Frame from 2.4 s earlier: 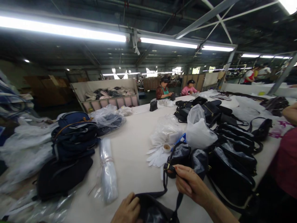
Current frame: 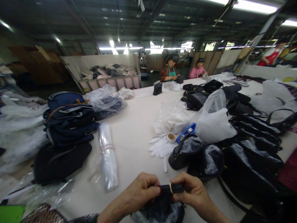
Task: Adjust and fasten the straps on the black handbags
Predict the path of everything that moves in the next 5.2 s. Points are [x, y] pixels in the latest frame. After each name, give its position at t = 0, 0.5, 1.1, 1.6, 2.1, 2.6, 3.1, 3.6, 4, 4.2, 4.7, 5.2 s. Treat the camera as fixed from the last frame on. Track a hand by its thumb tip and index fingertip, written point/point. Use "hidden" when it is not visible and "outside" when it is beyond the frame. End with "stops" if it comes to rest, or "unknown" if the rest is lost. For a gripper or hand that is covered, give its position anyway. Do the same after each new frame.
small black handbag with long strap: [160, 210] [158, 203] [164, 205] [167, 210] [163, 213] [163, 214] [158, 215] [157, 214] [155, 213] [156, 213] [156, 213] [153, 216]
left hand: [163, 191]/[159, 197] [152, 205]/[146, 192] [155, 181]/[152, 187] [174, 185]/[169, 197] [174, 200]/[174, 187] [174, 189]/[172, 189] [169, 190]/[166, 191] [163, 196]/[164, 181] [151, 186]/[152, 179] [140, 178]/[145, 176] [130, 175]/[138, 172] [128, 172]/[126, 172]
right hand: [171, 199]/[171, 186] [186, 189]/[186, 179] [189, 183]/[191, 176] [176, 196]/[177, 185] [177, 190]/[174, 185] [193, 176]/[189, 169] [196, 182]/[188, 188] [176, 183]/[186, 201] [186, 177]/[188, 192] [189, 178]/[191, 194] [194, 178]/[194, 195] [194, 173]/[195, 190]

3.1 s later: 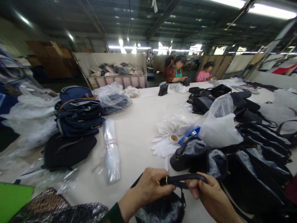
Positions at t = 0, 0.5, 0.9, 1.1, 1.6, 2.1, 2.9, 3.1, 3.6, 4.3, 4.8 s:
small black handbag with long strap: [161, 209] [159, 208] [157, 207] [158, 207] [157, 207] [156, 209] [154, 208] [153, 208] [151, 205] [150, 201] [152, 201]
left hand: [171, 187]/[168, 188] [165, 192]/[166, 178] [154, 182]/[155, 176] [143, 174]/[148, 172] [134, 169]/[141, 168] [133, 166]/[131, 166] [123, 181]/[124, 180] [118, 175]/[122, 176] [141, 179]/[140, 160] [147, 162]/[147, 171] [121, 166]/[117, 176]
right hand: [201, 181]/[191, 187] [180, 181]/[188, 199] [190, 176]/[191, 191] [193, 177]/[193, 193] [198, 178]/[197, 194] [198, 173]/[198, 189] [205, 164]/[206, 180] [202, 163]/[204, 178] [195, 166]/[199, 177] [204, 164]/[207, 178] [217, 158]/[221, 169]

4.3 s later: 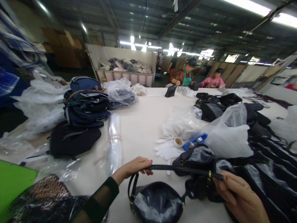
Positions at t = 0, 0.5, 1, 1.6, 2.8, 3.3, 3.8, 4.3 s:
left hand: [154, 162]/[152, 172] [125, 162]/[120, 171] [133, 172]/[135, 164] [165, 182]/[167, 173] [187, 187]/[183, 178] [177, 190]/[180, 175] [176, 185]/[176, 179] [157, 179]/[160, 178]
right hand: [220, 174]/[220, 190] [233, 169]/[235, 182] [226, 170]/[225, 185] [230, 174]/[227, 190] [190, 181]/[181, 175] [187, 173]/[183, 173] [189, 170]/[186, 170] [188, 169]/[186, 169]

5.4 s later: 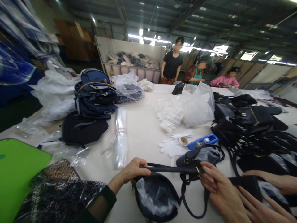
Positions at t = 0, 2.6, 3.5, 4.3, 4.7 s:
small black handbag with long strap: [156, 197] [165, 175] [161, 180] [164, 178] [163, 178]
left hand: [153, 173]/[145, 173] [137, 173]/[137, 183] [136, 193]/[135, 198] [129, 182]/[127, 170] [118, 182]/[118, 175]
right hand: [202, 167]/[200, 165] [153, 180]/[149, 171] stops

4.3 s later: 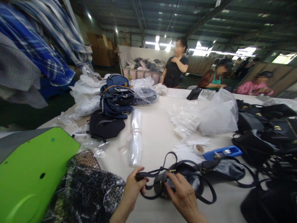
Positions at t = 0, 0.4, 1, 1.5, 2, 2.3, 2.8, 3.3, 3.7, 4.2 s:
small black handbag with long strap: [179, 183] [179, 182] [177, 183] [181, 187] [182, 183] [181, 181] [180, 182] [181, 182] [182, 185] [183, 190]
left hand: [145, 179]/[143, 168] [134, 178]/[134, 171] [133, 177]/[132, 174] [182, 171]/[183, 165] [183, 170]/[182, 167] [167, 167]/[167, 165] [158, 167]/[158, 166] [160, 169]/[161, 170] [163, 180]/[164, 180] [166, 169]/[165, 170]
right hand: [168, 182]/[166, 175] [168, 182]/[166, 173] [176, 178]/[175, 167] [192, 170]/[189, 165] [199, 163]/[196, 159] [220, 158]/[217, 155] [252, 154]/[249, 148] [265, 152]/[264, 147] [227, 169]/[223, 165] [173, 178]/[167, 165]

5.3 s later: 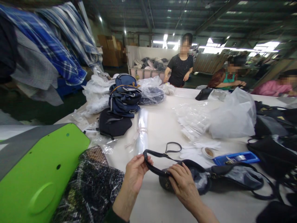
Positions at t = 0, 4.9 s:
small black handbag with long strap: [185, 178] [200, 176]
right hand: [172, 176]/[167, 171] [204, 153]/[203, 137]

